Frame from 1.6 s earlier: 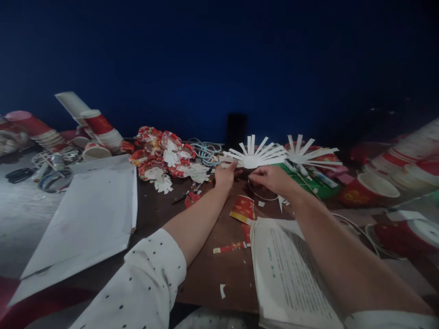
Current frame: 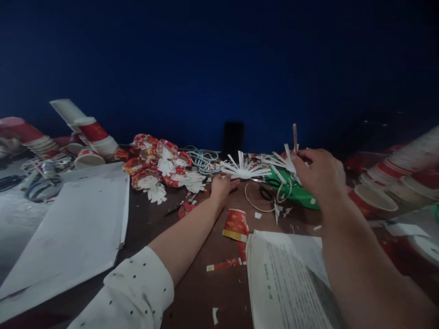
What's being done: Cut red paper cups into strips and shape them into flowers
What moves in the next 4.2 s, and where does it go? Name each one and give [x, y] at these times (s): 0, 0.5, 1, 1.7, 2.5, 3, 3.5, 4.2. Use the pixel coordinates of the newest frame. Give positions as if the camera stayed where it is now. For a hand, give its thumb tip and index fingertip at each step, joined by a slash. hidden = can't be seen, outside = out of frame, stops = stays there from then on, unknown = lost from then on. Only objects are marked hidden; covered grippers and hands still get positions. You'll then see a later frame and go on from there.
paper cup cut into radiating strips: [243, 172] [245, 168] [246, 169] [249, 169] stops
thin wooden stick: [296, 146] [258, 199] [247, 206] [251, 207] stops
left hand: [232, 174]/[229, 172] [228, 174]/[230, 169] [231, 171]/[239, 170] stops
right hand: [293, 155]/[294, 157] [240, 176]/[238, 183] [234, 185]/[233, 186] [238, 184]/[237, 177] [239, 184]/[238, 176] [241, 183]/[241, 173] stops

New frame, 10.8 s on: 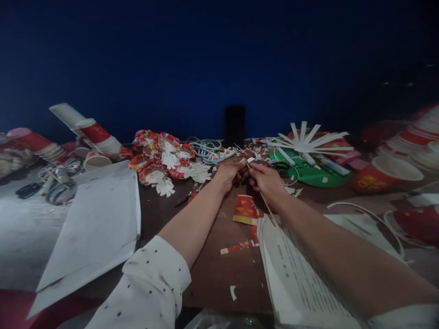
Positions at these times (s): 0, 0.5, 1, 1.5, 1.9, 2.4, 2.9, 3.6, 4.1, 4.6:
paper cup cut into radiating strips: [250, 152] [251, 153] [252, 154] [254, 161] [254, 159] [257, 157] [254, 161] [259, 158] [271, 160] [275, 161]
thin wooden stick: [261, 194] [260, 194] [259, 195] [258, 196] [260, 194] [262, 195] [264, 195] [266, 199] stops
left hand: [248, 159]/[244, 167] [247, 163]/[246, 165] [250, 163]/[244, 165] [250, 163]/[241, 167] [248, 162]/[244, 164] [247, 163]/[245, 166] [252, 166]/[248, 167] [259, 167]/[252, 168] [255, 166]/[251, 165] [257, 169]/[258, 171]

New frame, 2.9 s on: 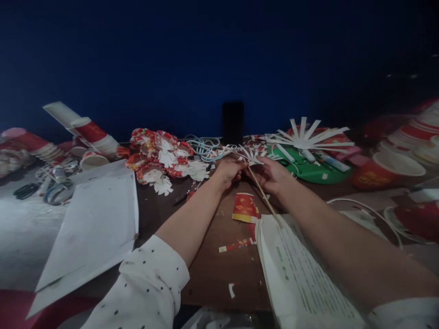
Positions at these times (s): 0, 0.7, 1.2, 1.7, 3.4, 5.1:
paper cup cut into radiating strips: [252, 158] [258, 156] [269, 157] [274, 158] [253, 153] [251, 148]
left hand: [251, 164]/[246, 165] [257, 164]/[250, 165] [254, 163]/[250, 163] [255, 166]/[256, 168] unknown

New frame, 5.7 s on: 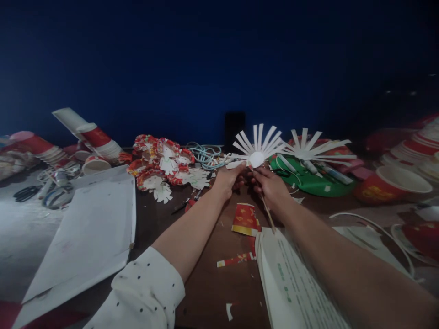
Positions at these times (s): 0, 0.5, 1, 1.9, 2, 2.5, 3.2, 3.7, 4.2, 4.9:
paper cup cut into radiating strips: [257, 159] [254, 165] [261, 166] [267, 166] [268, 165] [270, 163] [267, 166] stops
thin wooden stick: [263, 201] [269, 199] [270, 204] [262, 205] [264, 205] [266, 205] [263, 205] [265, 206] [266, 207] [263, 211]
left hand: [246, 163]/[242, 167] [237, 169]/[237, 170] [244, 169]/[245, 170] [244, 170]/[244, 171] [245, 170]/[244, 171] [245, 169]/[245, 170] [246, 170]/[244, 171] stops
right hand: [248, 172]/[251, 170] [251, 181]/[253, 176] [248, 176]/[250, 171] [247, 178]/[243, 170] [248, 178]/[244, 169] [248, 178]/[244, 170] [244, 179]/[241, 173] [250, 171]/[247, 176] [251, 171]/[247, 178] [248, 179]/[242, 181]

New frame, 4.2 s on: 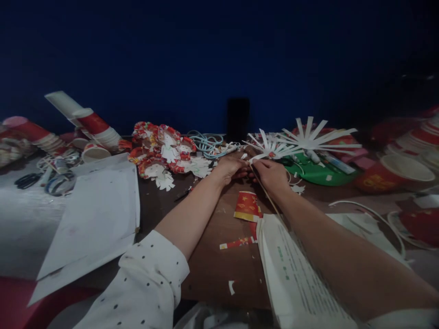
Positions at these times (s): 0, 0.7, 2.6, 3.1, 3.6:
paper cup cut into radiating strips: [270, 154] [268, 155] [249, 151] [248, 146] [259, 142]
right hand: [253, 160]/[249, 167] [250, 168]/[244, 170] [250, 169]/[253, 162] [246, 170]/[248, 163] [257, 161]/[259, 156]

